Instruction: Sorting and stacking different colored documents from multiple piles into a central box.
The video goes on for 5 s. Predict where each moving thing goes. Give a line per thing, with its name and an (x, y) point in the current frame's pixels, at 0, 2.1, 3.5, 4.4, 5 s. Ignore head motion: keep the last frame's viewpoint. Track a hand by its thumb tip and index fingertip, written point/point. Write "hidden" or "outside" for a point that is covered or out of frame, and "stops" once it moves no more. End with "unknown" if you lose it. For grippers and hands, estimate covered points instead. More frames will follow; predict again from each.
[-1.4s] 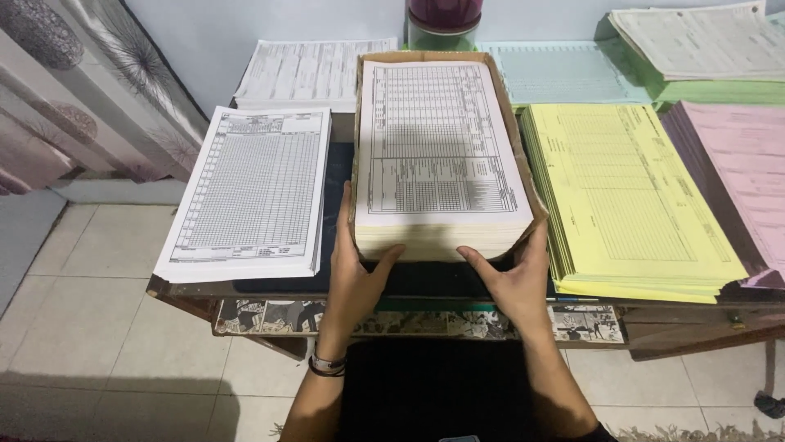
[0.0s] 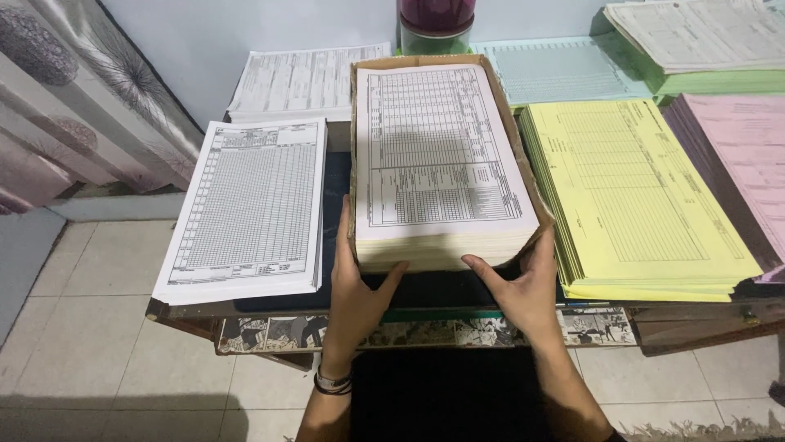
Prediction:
pink form sheet: (748, 169) (714, 179) (639, 191) (639, 191) (632, 189)
left hand: (408, 261)/(346, 198) (263, 297)/(260, 253) stops
right hand: (460, 257)/(531, 193) (756, 276)/(736, 243) unknown

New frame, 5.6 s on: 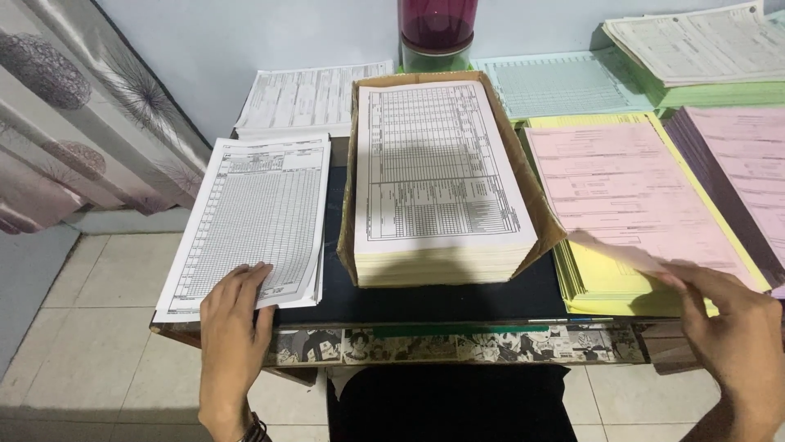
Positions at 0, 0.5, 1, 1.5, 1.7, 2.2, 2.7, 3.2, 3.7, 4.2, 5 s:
pink form sheet: (632, 200) (635, 192) (637, 197) (634, 200) (637, 203) (642, 203) (628, 202) (630, 196) (625, 193) (641, 159) (605, 143)
yellow form sheet: (601, 270) (601, 270) (601, 270) (601, 270) (601, 270) (601, 270) (588, 257) (593, 243) (584, 243) (649, 219) (641, 215)
right hand: (681, 280)/(669, 262) (707, 275)/(696, 271) (683, 279)/(660, 256) (644, 300)/(626, 284) (651, 296)/(632, 283) (658, 299)/(634, 278) (667, 281)/(667, 275) (678, 275)/(676, 264) (677, 278)/(660, 262) (716, 265)/(754, 263) (727, 255)/(735, 245)

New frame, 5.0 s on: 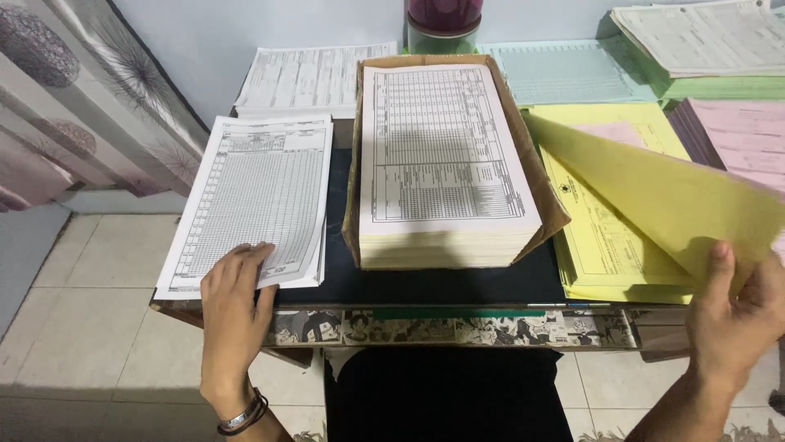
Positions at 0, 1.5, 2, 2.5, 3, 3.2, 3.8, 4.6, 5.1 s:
pink form sheet: (611, 133) (441, 146) (439, 138) (442, 139) (442, 139) (442, 139) (442, 139) hidden hidden
yellow form sheet: (662, 196) (420, 235) hidden hidden hidden hidden hidden hidden hidden
white grid form sheet: (250, 203) (250, 203) (254, 199) (254, 197) (257, 197) (255, 196) (258, 184) (440, 151) (435, 139)
left hand: (270, 284)/(269, 249) (271, 284)/(271, 250) (256, 279)/(263, 252) (255, 277)/(261, 255) (253, 279)/(260, 252) (253, 279)/(262, 252) (231, 238)/(233, 222) (463, 240)/(477, 213) (455, 233)/(454, 202)
right hand: (725, 246)/(733, 237) (466, 268)/(459, 226) (446, 230)/(445, 207) (523, 246)/(556, 219) (519, 247)/(546, 222) (520, 249)/(548, 225) (515, 244)/(525, 216) (508, 254)/(570, 211) (511, 254)/(569, 208)

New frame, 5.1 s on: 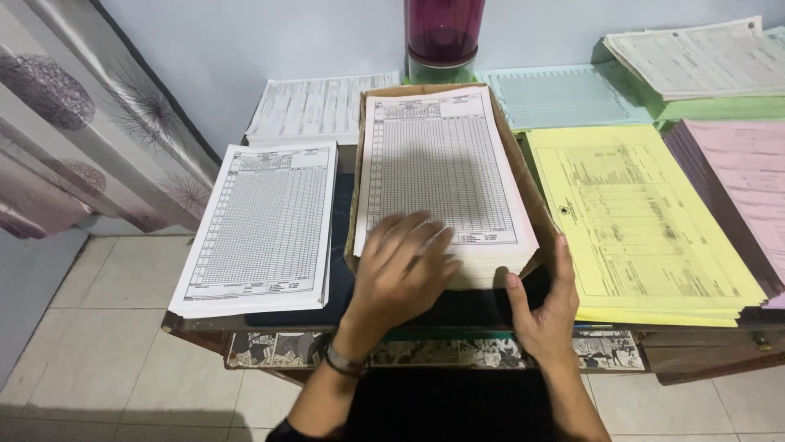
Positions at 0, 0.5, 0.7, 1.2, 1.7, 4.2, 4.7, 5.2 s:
pink form sheet: (748, 182) (748, 182) (748, 182) (748, 182) (748, 182) hidden (649, 197) (613, 202)
left hand: (456, 259)/(454, 230) (390, 258)/(352, 217) (376, 259)/(352, 217) (373, 257)/(342, 217) (371, 261)/(306, 234) (251, 296)/(236, 277) (264, 297)/(253, 272) (271, 302)/(258, 271)
right hand: (513, 278)/(567, 234) (522, 247)/(555, 204) (517, 245)/(542, 207) (516, 250)/(537, 216) (531, 252)/(575, 213) unknown

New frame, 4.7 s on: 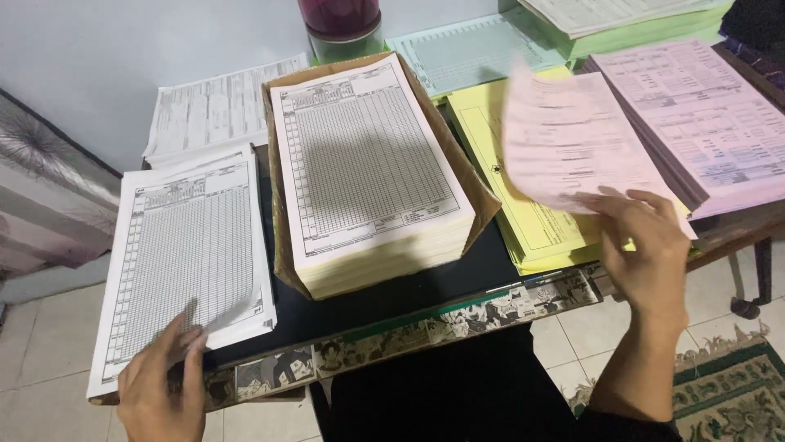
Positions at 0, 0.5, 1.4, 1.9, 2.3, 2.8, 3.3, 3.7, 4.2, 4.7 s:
pink form sheet: (577, 145) (543, 156) (536, 160) (534, 138) (545, 153) (546, 116) (500, 120) (450, 125) (376, 165) (365, 169)
yellow form sheet: (534, 227) (534, 227) (545, 216) (579, 187) (561, 197) (579, 165) (601, 126) (417, 135) (292, 202) (273, 186)
left hand: (202, 343)/(182, 319) (211, 347)/(187, 317) (211, 348)/(196, 332) (217, 340)/(194, 328) (205, 346)/(189, 332) (187, 345)/(161, 324) (190, 349)/(167, 324) (188, 347)/(163, 322) (190, 353)/(168, 323) (189, 352)/(170, 323)
right hand: (607, 220)/(594, 203) (617, 232)/(593, 223) (590, 235)/(583, 229) (602, 230)/(653, 189) (619, 228)/(611, 207) (640, 208)/(638, 201) (658, 175)/(676, 190) (551, 187)/(525, 162) (395, 266)/(354, 229) (392, 247)/(348, 252)

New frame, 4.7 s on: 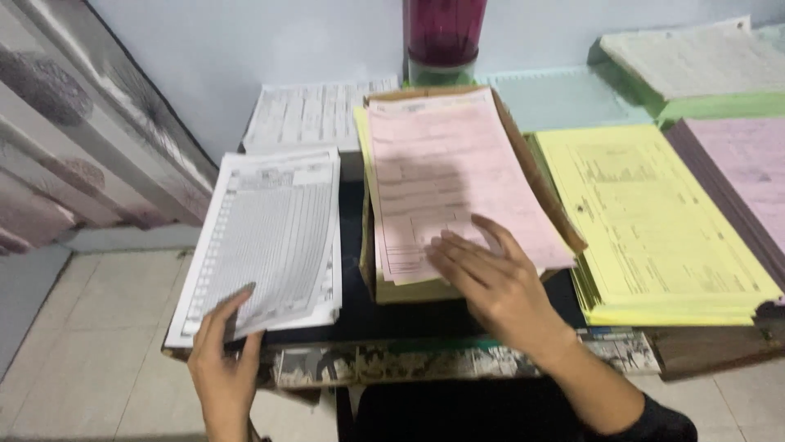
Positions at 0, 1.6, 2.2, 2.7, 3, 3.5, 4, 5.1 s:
white grid form sheet: (258, 243) (299, 196) (459, 204) (451, 183) stops
pale pink table form sheet: (746, 178) (746, 178) (746, 178) (724, 195) (714, 204) (700, 216) (642, 207) (635, 205)
left hand: (255, 320)/(247, 290) (272, 274)/(273, 250) (455, 277)/(482, 259) (473, 268)/(471, 237) (430, 275)/(419, 254) (380, 278)/(352, 239) (298, 312)/(278, 299) (263, 323)/(264, 304)
right hand: (464, 261)/(428, 257) (758, 269)/(764, 257) unknown

